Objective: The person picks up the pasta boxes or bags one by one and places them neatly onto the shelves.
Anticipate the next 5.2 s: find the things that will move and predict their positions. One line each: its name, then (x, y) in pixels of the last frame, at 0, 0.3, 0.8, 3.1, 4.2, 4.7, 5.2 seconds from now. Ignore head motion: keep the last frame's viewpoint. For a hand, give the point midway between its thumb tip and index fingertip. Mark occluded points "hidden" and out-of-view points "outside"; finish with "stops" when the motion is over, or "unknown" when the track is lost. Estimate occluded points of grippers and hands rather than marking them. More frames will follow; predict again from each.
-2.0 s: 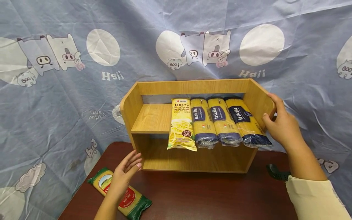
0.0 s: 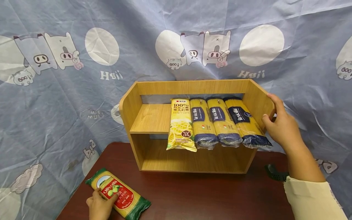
green and red Olivoila spaghetti bag: (118, 193) (118, 193) (118, 194) (114, 185) (111, 182) (111, 180) (111, 178)
left hand: (113, 192) (111, 193) (119, 195) (116, 185) (117, 185) unknown

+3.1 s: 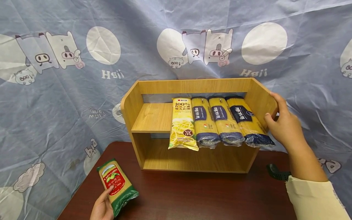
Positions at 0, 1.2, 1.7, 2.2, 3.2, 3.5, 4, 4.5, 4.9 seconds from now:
green and red Olivoila spaghetti bag: (115, 185) (113, 182) (113, 180) (112, 177) (122, 177) (124, 177) (131, 176) (138, 170) (145, 165)

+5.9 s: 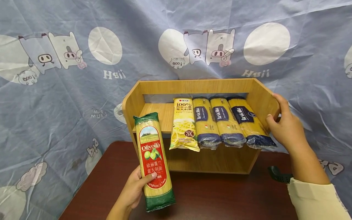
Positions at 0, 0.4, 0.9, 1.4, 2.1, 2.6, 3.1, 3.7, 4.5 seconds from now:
green and red Olivoila spaghetti bag: (153, 158) (153, 156) (155, 150) (155, 142) (157, 134) (157, 134) (157, 133) (159, 128) (161, 123)
left hand: (160, 169) (159, 163) (160, 155) (159, 144) (158, 134) (149, 142) (150, 150) (152, 144) (155, 137)

